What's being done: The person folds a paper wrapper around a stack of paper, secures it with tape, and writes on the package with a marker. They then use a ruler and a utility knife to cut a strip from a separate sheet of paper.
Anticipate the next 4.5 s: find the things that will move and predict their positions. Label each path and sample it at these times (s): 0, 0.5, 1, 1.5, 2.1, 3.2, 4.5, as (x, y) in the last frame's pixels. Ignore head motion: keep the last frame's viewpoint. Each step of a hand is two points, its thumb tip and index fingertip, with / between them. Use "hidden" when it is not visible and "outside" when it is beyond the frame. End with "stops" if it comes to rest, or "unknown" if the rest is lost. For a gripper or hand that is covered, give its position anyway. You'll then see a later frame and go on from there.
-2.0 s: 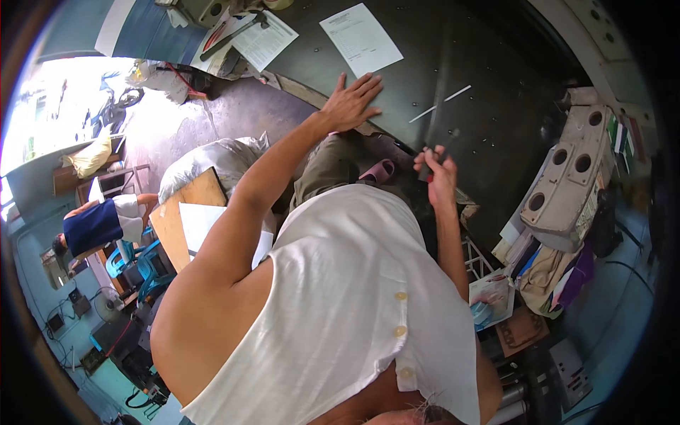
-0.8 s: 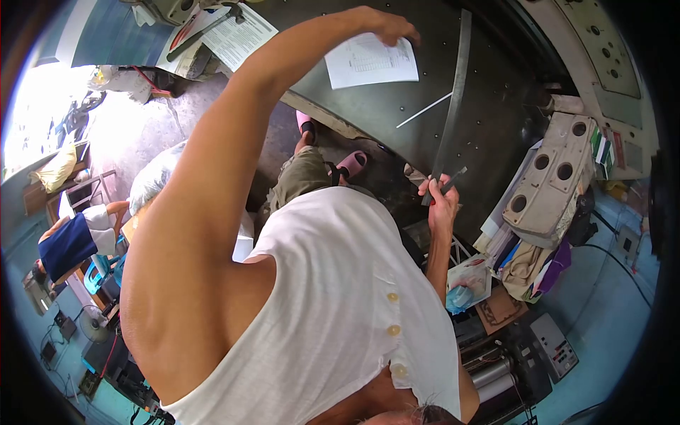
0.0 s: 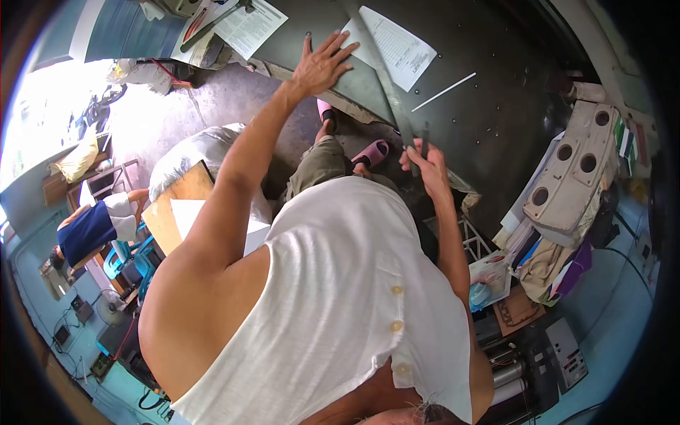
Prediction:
long steel ruler: (387, 81) (373, 76) (381, 95) (381, 87) (381, 83) (387, 93) (387, 94)
dark utility knife: (425, 146) (417, 135) (418, 134) (417, 122) (418, 121) (418, 143) (412, 143)
left hand: (351, 66)/(355, 46) (334, 38)/(351, 26) (338, 52)/(329, 34) (363, 70)/(345, 36) unknown
right hand: (409, 148)/(406, 149) (401, 144)/(400, 144) (403, 142)/(401, 145) (409, 128)/(408, 136) (415, 127)/(415, 126) (422, 146)/(429, 147) (418, 150)/(425, 148)

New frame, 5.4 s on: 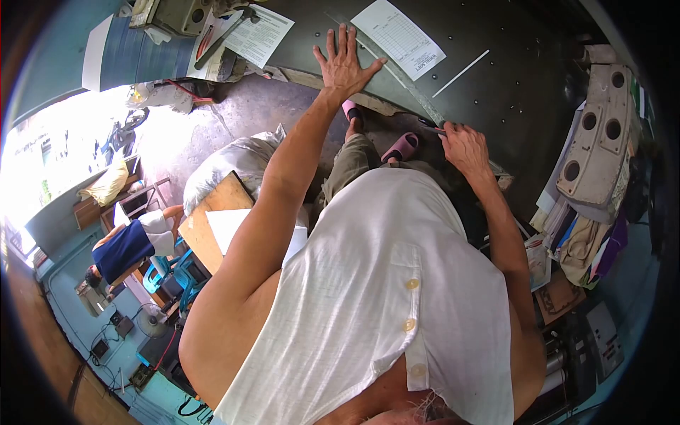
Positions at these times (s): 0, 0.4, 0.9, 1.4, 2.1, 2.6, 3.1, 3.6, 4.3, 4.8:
long steel ruler: (407, 85) (405, 86) (405, 85) (393, 73) (388, 74) (394, 77) (408, 87) (409, 58) (398, 32) (407, 45)
dark utility knife: (439, 131) (439, 131) (439, 133) (375, 28) (365, 35) (406, 73) (439, 113) (464, 120) (427, 62) (447, 86)
right hand: (445, 137)/(451, 131) (444, 138)/(450, 131) (443, 137)/(450, 129) (384, 33)/(384, 28) (375, 46)/(370, 37) (416, 83)/(409, 73) (434, 132)/(450, 121) (462, 127)/(471, 129) (410, 68)/(433, 69) (432, 91)/(446, 104)

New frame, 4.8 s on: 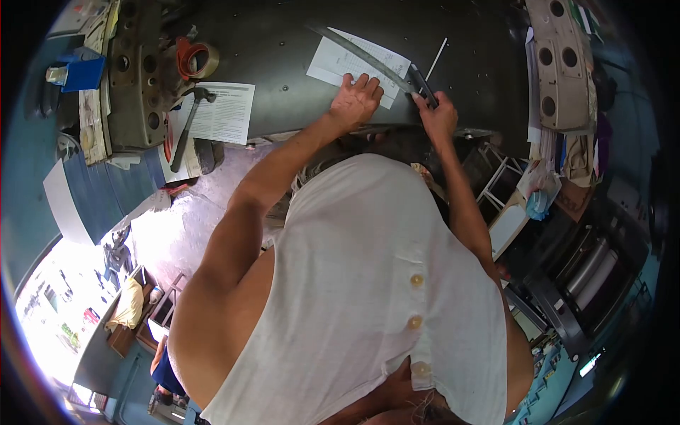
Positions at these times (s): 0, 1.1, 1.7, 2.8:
long steel ruler: (380, 67) (386, 83) (420, 93) (467, 142)
dark utility knife: (423, 86) (433, 113) (482, 111) (510, 205)
thin white paper strip: (435, 64) (435, 64) (435, 64) (507, 194)
wide white paper offcut: hidden (416, 82) (403, 61) (485, 197)
left hand: (374, 104)/(374, 95) (405, 80)/(405, 69) (429, 72)/(439, 53) (502, 187)/(503, 190)
right hand: (413, 97)/(428, 103) (424, 112)/(418, 106) (468, 115)/(463, 115) (503, 199)/(500, 198)

